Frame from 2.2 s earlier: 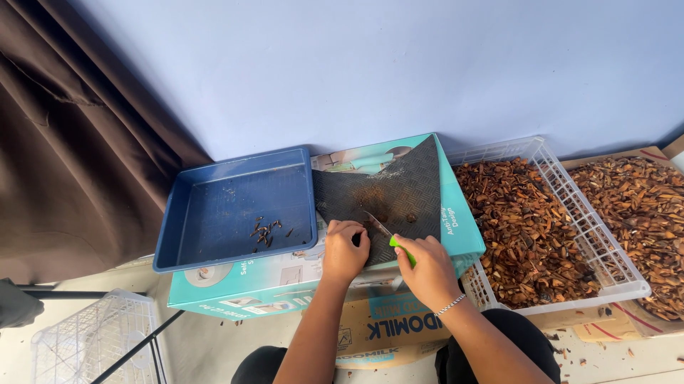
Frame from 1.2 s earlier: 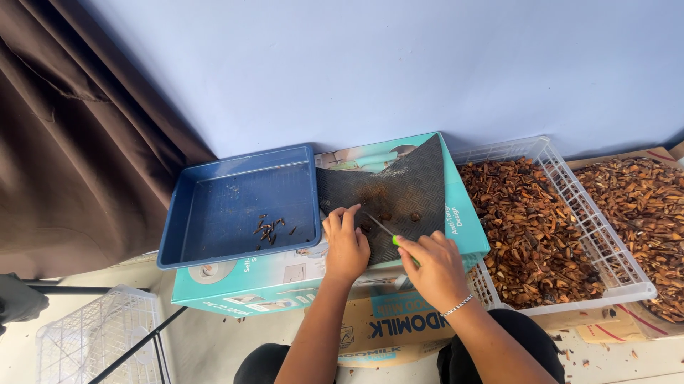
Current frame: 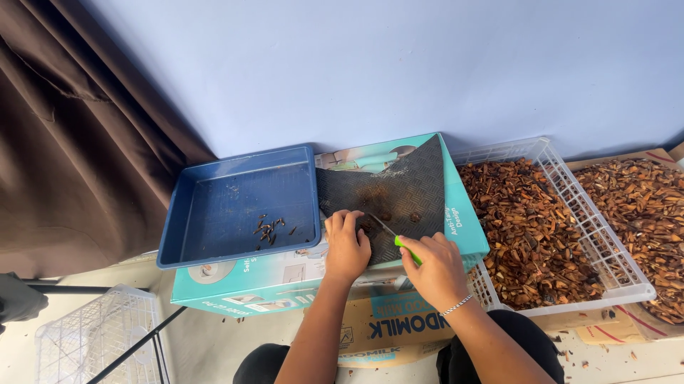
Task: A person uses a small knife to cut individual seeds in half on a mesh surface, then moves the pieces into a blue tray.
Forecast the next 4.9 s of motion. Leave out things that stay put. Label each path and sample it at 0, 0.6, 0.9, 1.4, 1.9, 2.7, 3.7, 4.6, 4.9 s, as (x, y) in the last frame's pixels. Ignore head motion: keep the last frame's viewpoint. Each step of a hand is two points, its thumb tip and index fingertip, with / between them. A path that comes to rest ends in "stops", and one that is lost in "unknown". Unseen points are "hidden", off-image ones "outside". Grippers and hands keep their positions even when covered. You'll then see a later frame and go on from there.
small green-handled knife: (397, 239) (402, 229) (405, 229) (408, 229) (407, 232) (403, 234) (402, 235) stops
blue plastic tray: (243, 206) (243, 206) (243, 206) (243, 206) (243, 206) (243, 206) (259, 206) (250, 206) (250, 206)
small dark seed: (363, 222) (327, 222) (308, 223) (278, 223) hidden hidden hidden hidden hidden
left hand: (359, 233)/(362, 218) (362, 231)/(363, 230) (360, 231)/(359, 232) (278, 230)/(276, 232) (349, 249)/(348, 247) (285, 228)/(284, 234) (334, 242)/(317, 242) (381, 246)/(377, 227) (380, 246)/(376, 228)
right hand: (405, 251)/(399, 244) (413, 240)/(409, 233) (415, 239)/(411, 231) (414, 240)/(412, 231) (416, 243)/(411, 235) (414, 243)/(409, 233) (413, 243)/(408, 235) (411, 246)/(406, 239) (410, 250)/(404, 243)

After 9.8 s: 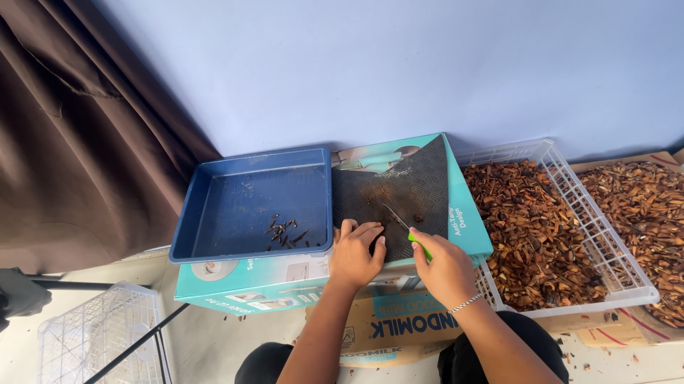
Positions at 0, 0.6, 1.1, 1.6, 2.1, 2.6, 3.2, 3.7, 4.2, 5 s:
small green-handled knife: (409, 234) (398, 241) (407, 237) (413, 226) (417, 219) (419, 220) (419, 221) (441, 209) (438, 210) (418, 227)
left hand: (379, 239)/(383, 232) (382, 243)/(378, 226) (373, 242)/(371, 228) (365, 237)/(378, 223) (365, 232)/(372, 229) (363, 233)/(368, 233) (333, 213)/(333, 208) (320, 237)/(320, 237) (413, 233)/(416, 217) (384, 237)/(384, 217)
right hand: (419, 244)/(412, 233) (410, 253)/(399, 244) (418, 248)/(406, 237) (420, 236)/(413, 222) (426, 229)/(421, 215) (426, 229)/(421, 216) (426, 230)/(421, 217) (446, 222)/(445, 208) (443, 224)/(443, 210) (430, 240)/(423, 223)

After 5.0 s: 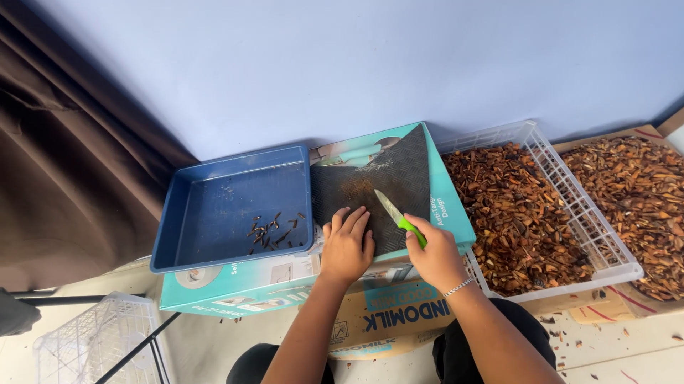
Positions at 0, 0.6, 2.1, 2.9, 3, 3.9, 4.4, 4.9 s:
small green-handled knife: (402, 221) (397, 230) (393, 228) (392, 231) (392, 230) stops
right hand: (414, 233)/(406, 216) (409, 241)/(401, 226) (400, 240)/(397, 225) stops

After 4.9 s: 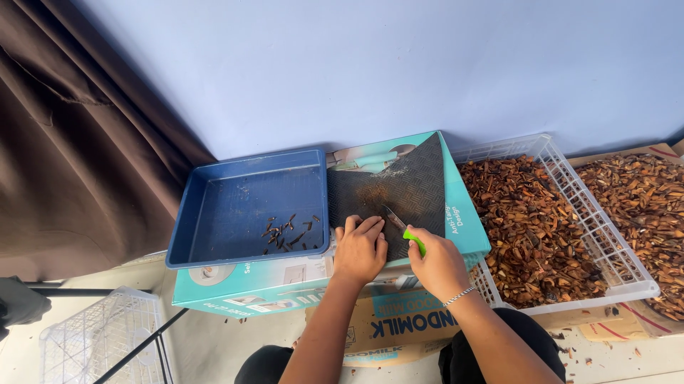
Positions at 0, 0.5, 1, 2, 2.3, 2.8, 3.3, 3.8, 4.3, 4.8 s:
small green-handled knife: (406, 233) (404, 235) (405, 237) (408, 234) (410, 232) (420, 219) (429, 217) (424, 216) (422, 219) (418, 218)
round dark brown seed: (385, 219) (384, 219) (384, 219) (383, 221) (384, 220) (387, 218) (358, 218) (328, 219) (295, 219) hidden
left hand: (380, 237)/(383, 224) (380, 237)/(383, 224) (382, 237)/(384, 226) (381, 237)/(379, 225) (379, 236)/(380, 224) (374, 231)/(388, 217) (374, 224)/(377, 224) (373, 227)/(374, 223) (292, 227)/(291, 228) (287, 225)/(288, 232)
right hand: (415, 244)/(410, 233) (414, 246)/(408, 236) (414, 245)/(406, 240) (418, 247)/(408, 234) (419, 245)/(409, 232) (427, 233)/(421, 214) (434, 232)/(429, 212) (425, 233)/(424, 220) (422, 236)/(427, 222) (420, 237)/(422, 222)

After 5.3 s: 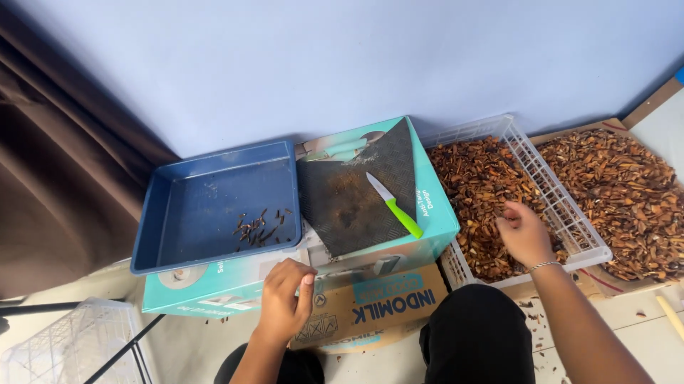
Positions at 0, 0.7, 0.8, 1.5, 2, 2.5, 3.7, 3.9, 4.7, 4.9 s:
orange-brown seed: hidden hidden hidden hidden hidden hidden (445, 191) (381, 213) (352, 214) (352, 214)
left hand: (311, 276)/(316, 277) (309, 257)/(316, 259) (308, 257)/(315, 258) (305, 255)/(312, 256) (306, 255)/(312, 257) (304, 254)/(311, 256) (312, 263)/(311, 253) (320, 264)/(319, 264) (328, 258)/(339, 252) (349, 237)/(351, 229)
right hand: (500, 222)/(507, 206) (474, 242)/(493, 222) (473, 257)/(489, 235) (476, 237)/(495, 215) (481, 244)/(490, 227) (466, 250)/(468, 235) (446, 199)/(449, 190) (382, 221)/(385, 212) (394, 222)/(402, 208) (396, 218)/(402, 210)

